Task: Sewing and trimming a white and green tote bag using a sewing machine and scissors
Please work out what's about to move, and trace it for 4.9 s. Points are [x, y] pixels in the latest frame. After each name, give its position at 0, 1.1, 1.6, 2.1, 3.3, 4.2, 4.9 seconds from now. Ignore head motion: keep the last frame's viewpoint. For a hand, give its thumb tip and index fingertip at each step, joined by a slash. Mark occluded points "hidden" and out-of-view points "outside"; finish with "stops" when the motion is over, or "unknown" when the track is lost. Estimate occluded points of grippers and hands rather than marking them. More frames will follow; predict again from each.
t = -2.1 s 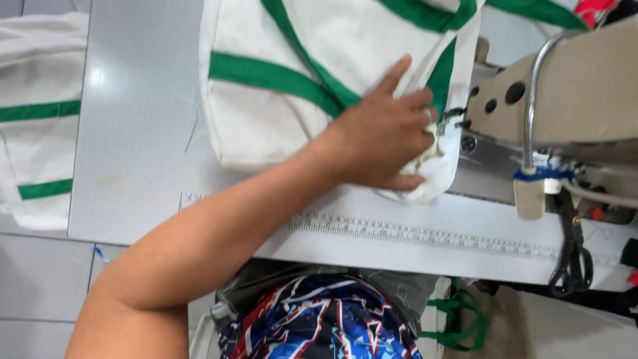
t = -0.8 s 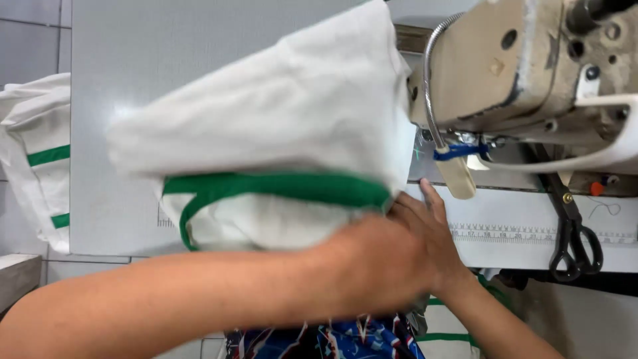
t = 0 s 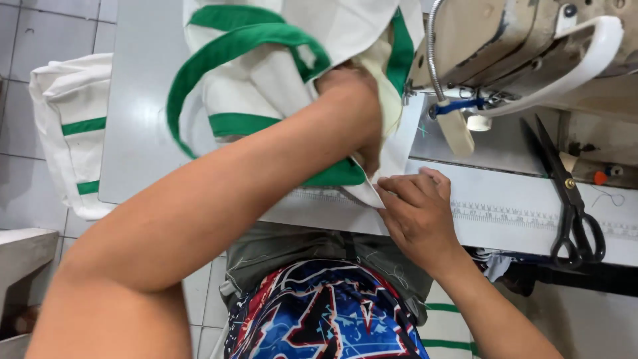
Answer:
white tote bag with green handles: [294, 85] [306, 79] [311, 77] hidden [289, 84] stops
large black scissors: [569, 189] [569, 189] [569, 189] [569, 189] [571, 224] [582, 260] [578, 248]
small tan square label: [568, 162] [568, 162] [568, 162] [568, 162] [568, 162] [530, 169] [532, 171]
left hand: [369, 178]/[367, 79] [365, 14]/outside outside unknown
right hand: [380, 205]/[376, 192] [375, 178]/[398, 189] [386, 180]/[390, 163] [438, 186]/[442, 174] [559, 262]/[580, 265] [628, 320]/[590, 312] [634, 307]/[592, 296]

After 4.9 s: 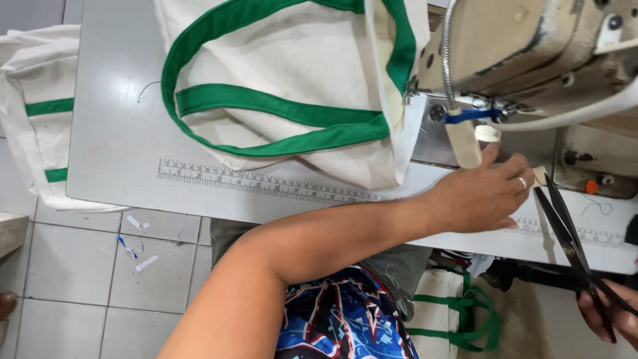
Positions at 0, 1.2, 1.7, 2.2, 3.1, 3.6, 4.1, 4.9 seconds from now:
white tote bag with green handles: [289, 80] [289, 80] [289, 80] [289, 80] [289, 80] [294, 39] [288, 111] [285, 107]
large black scissors: [571, 251] [565, 245] [565, 242] [562, 239] [576, 189] [599, 192] stops
small tan square label: [539, 177] [544, 175] [548, 175] [547, 174] [544, 161] stops
left hand: [517, 226]/[523, 178] [513, 224]/[530, 173] [512, 224]/[530, 174] [512, 224]/[528, 174] [406, 299]/[412, 272] [377, 109]/[367, 102] [384, 196]/[394, 172] [381, 187]/[393, 191]
right hand: [621, 311]/[580, 298] [587, 303]/[569, 295] [582, 293]/[567, 292] [577, 289]/[567, 291] [561, 249]/[584, 228] [375, 200]/[387, 175] [389, 233]/[379, 217] [435, 231]/[434, 217]

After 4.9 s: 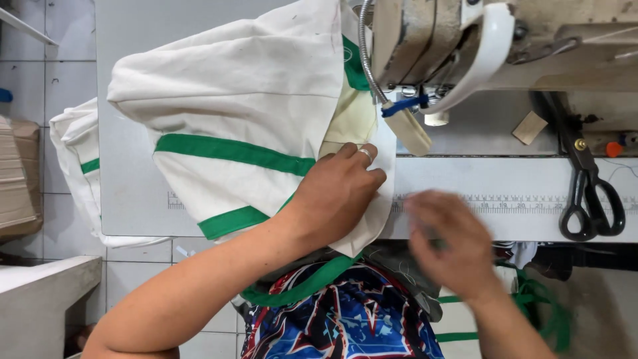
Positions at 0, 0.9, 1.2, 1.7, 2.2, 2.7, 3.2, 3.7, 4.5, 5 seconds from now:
white tote bag with green handles: [259, 125] [263, 125] [259, 128] [255, 128] [257, 132] [245, 135] [256, 130] [267, 126] [253, 131] [247, 107]
large black scissors: [580, 150] [550, 196] [460, 201] [478, 204] [482, 209] [509, 213] [529, 199] [552, 168] stops
left hand: [357, 183]/[368, 186] [366, 181]/[363, 189] [364, 181]/[367, 184] [366, 179]/[364, 187] [372, 186]/[364, 194] [378, 232]/[375, 233] [380, 219]/[348, 210] [364, 296]/[364, 232] [197, 201]/[212, 162] [339, 167]/[342, 143]
right hand: [418, 219]/[412, 204] [490, 171]/[482, 158] [397, 198]/[400, 200] [395, 207]/[418, 203] [388, 204]/[408, 203] [416, 205]/[422, 200] [455, 183]/[460, 173] [370, 211]/[374, 204] [369, 229]/[354, 213] [357, 223]/[348, 215]

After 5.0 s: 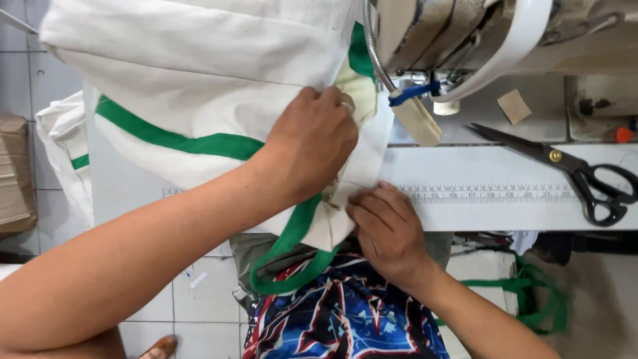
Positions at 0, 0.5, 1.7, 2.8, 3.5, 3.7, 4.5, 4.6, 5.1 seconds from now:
white tote bag with green handles: [234, 100] [235, 123] [236, 138] [238, 147] [239, 145] [239, 147] [230, 151] stops
left hand: [334, 160]/[336, 135] [361, 178]/[358, 136] [379, 139]/[375, 149] [381, 124]/[374, 139] [369, 131]/[360, 134] [366, 138]/[365, 131] [365, 173]/[355, 138] [365, 173]/[356, 136] [363, 175]/[363, 136]
right hand: [353, 218]/[344, 209] [385, 225]/[379, 226] [371, 226]/[368, 228] [369, 225]/[373, 232] [370, 224]/[368, 229] [368, 224]/[367, 228] [365, 235]/[360, 229] [366, 234]/[361, 230] [374, 210]/[366, 186]

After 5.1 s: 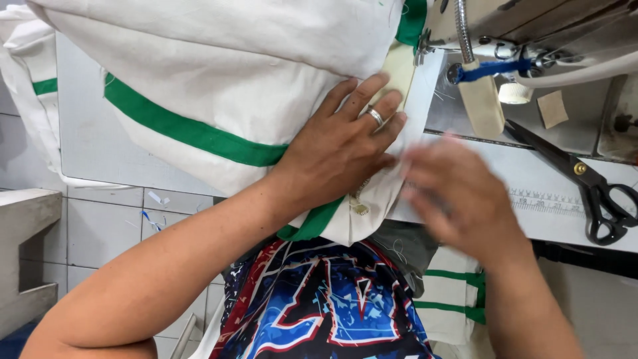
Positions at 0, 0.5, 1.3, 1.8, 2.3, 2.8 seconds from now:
white tote bag with green handles: [249, 100] [244, 104] [252, 94] [259, 87] stops
left hand: [391, 158]/[404, 113] [393, 152]/[404, 111] [422, 106]/[427, 99] [421, 82]/[423, 62] [430, 91]/[425, 53] [412, 94]/[413, 55]
right hand: [401, 199]/[399, 171] [401, 145]/[412, 108] [411, 143]/[440, 99] [399, 156]/[444, 92] [399, 155]/[450, 91] [397, 155]/[442, 90]

